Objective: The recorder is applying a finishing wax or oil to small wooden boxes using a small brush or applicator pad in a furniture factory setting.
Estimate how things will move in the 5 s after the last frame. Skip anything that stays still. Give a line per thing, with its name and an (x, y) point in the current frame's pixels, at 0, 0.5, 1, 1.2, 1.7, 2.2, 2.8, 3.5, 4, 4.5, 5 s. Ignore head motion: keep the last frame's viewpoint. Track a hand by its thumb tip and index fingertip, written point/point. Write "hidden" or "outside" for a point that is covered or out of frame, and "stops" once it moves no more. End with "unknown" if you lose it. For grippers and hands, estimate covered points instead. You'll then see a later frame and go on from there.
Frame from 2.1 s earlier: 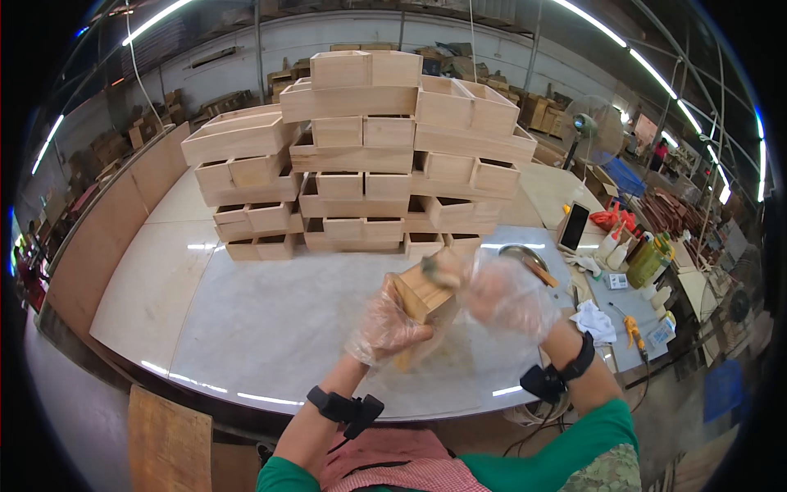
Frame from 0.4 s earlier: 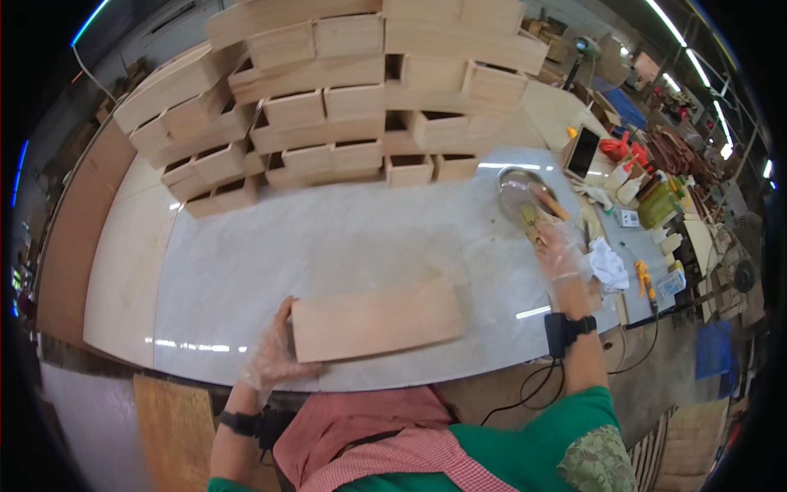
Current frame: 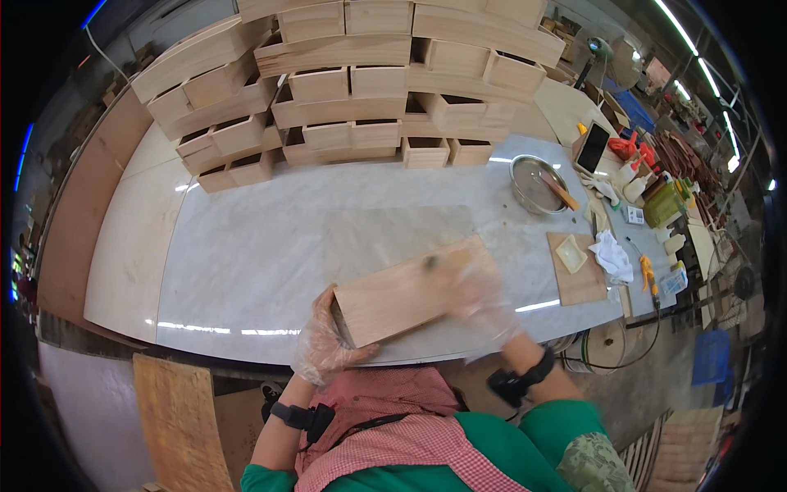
small wooden-handled brush: (438, 269) (405, 267) (355, 290) (372, 314) (398, 313) (492, 274) (434, 296) (472, 228) (426, 302) (464, 249) (488, 253)
left hand: (377, 350)/(333, 286) (381, 350)/(340, 285) (380, 349)/(342, 284) (378, 344)/(346, 290) (379, 346)/(342, 287) (379, 346)/(341, 288) (377, 349)/(337, 288) (376, 347)/(340, 288) (373, 348)/(339, 290) (370, 346)/(341, 289) (360, 346)/(339, 287)
right hand: (435, 303)/(430, 299) (418, 295)/(412, 283) (377, 322)/(372, 305) (388, 332)/(378, 315) (403, 336)/(398, 321) (494, 294)/(474, 275) (442, 317)/(439, 294) (481, 252)/(478, 241) (445, 323)/(443, 292) (467, 273)/(463, 261) (486, 265)/(485, 249)

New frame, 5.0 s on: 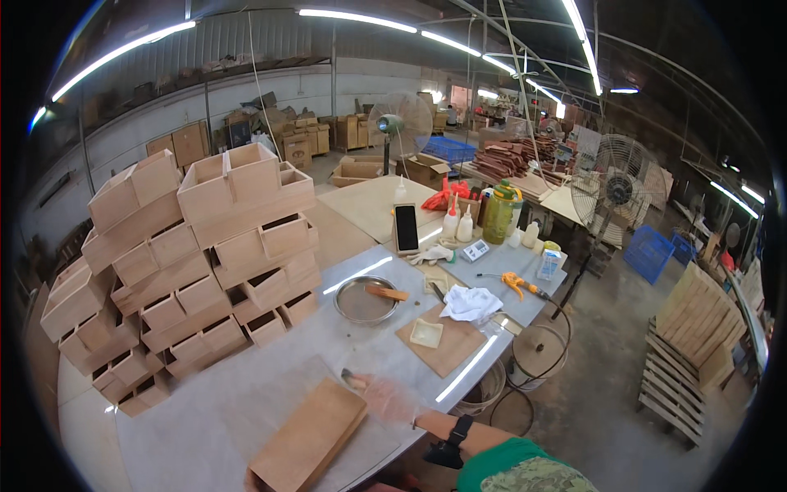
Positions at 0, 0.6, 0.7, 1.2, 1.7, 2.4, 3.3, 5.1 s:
long wooden box: (309, 439) (289, 458) (267, 476) hidden hidden hidden hidden hidden
small wooden-handled brush: (354, 380) (307, 388) (298, 390) (221, 472) hidden hidden (386, 387) (386, 398)
side-by-side pair of open wooden boxes: (76, 295) (76, 295) (76, 295) (76, 295) (76, 295) (76, 295) (76, 295) (83, 376)
left hand: outside/(257, 464) outside/(246, 487) outside unknown
right hand: (357, 390)/(351, 378) (345, 373)/(334, 364) (306, 393)/(293, 384) (245, 478)/(232, 479) outside outside (392, 392)/(387, 383) (390, 405)/(384, 396)

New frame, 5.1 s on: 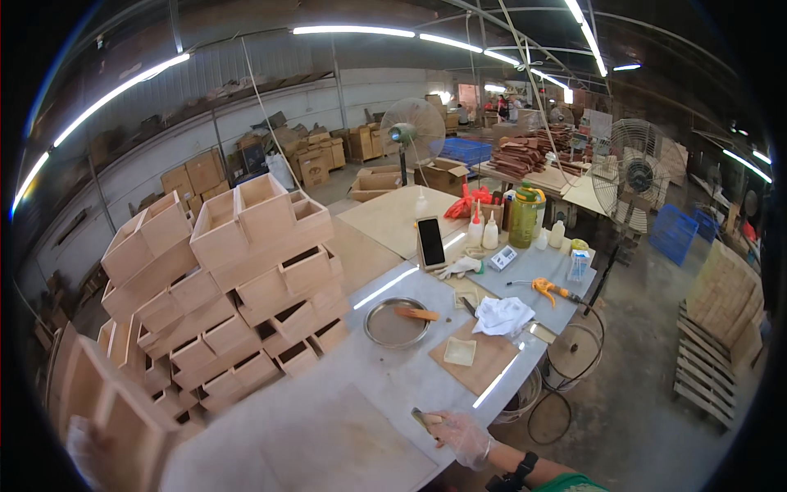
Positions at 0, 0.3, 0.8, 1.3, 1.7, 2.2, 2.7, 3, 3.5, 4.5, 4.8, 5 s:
small wooden-handled brush: (425, 422) (427, 407) (444, 372) (503, 328) (406, 323) (404, 328) (415, 316) (413, 318) (410, 411) (336, 398) (283, 434) (247, 458)
side-by-side pair of open wooden boxes: (117, 418) (283, 457) (326, 461) (333, 465) (335, 468) (335, 470) (340, 469) (340, 471) (332, 464) (336, 466) (337, 465) (349, 459)
left hand: (119, 454)/(110, 445) (280, 467)/(265, 465) (311, 480)/(300, 469) outside/(288, 481) outside/(290, 487) outside/(287, 482) outside outside outside/(285, 474) (304, 491)/(299, 478) (309, 488)/(305, 476) (316, 490)/(308, 480)
right hand: (430, 429)/(423, 419) (431, 417)/(423, 408) (447, 386)/(437, 373) (503, 341)/(498, 324) (414, 325)/(406, 317) (411, 330)/(406, 327) (422, 323)/(413, 312) (415, 325)/(415, 319) (426, 421)/(409, 404) (343, 401)/(339, 393) (295, 437)/(296, 432) (266, 468)/(259, 459)

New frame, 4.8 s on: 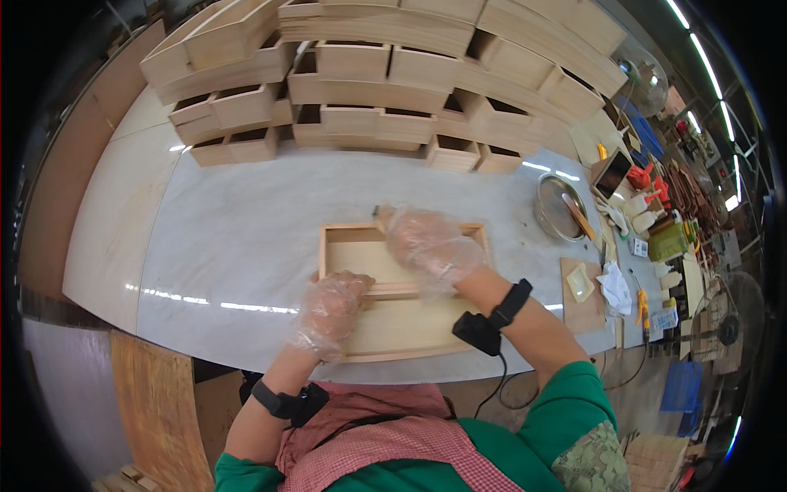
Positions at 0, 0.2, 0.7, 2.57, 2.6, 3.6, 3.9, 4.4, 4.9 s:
small wooden-handled brush: (382, 218) (313, 220) (331, 216) (429, 272) (451, 270) (328, 324) (334, 297) (334, 361) (345, 358)
side-by-side pair of open wooden boxes: (403, 290) (407, 288) (400, 290) (400, 286) (400, 286) (418, 282) (418, 282) (419, 288) (424, 285)
left hand: (360, 299)/(367, 282) (351, 299)/(352, 282) (344, 336)/(316, 293) (332, 335)/(316, 297) (332, 334)/(315, 296) (354, 355)/(336, 314) (353, 353)/(339, 315) (354, 349)/(337, 305) (352, 354)/(348, 310)
right hand: (395, 231)/(398, 226) (331, 246)/(329, 230) (338, 228)/(329, 218) (441, 288)/(441, 279) (462, 287)/(462, 279) (360, 342)/(346, 328) (361, 326)/(337, 313) (360, 381)/(345, 361) (372, 373)/(365, 360)

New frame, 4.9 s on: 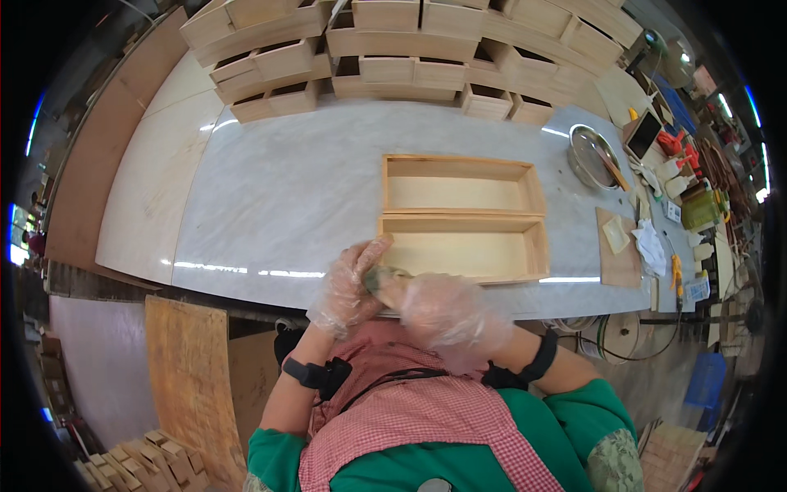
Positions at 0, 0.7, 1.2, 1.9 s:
small wooden-handled brush: (385, 284) (492, 270) (563, 270) (459, 225)
right hand: (411, 299)/(404, 287) (499, 288)/(495, 270) (564, 284)/(562, 262) (476, 229)/(482, 231)

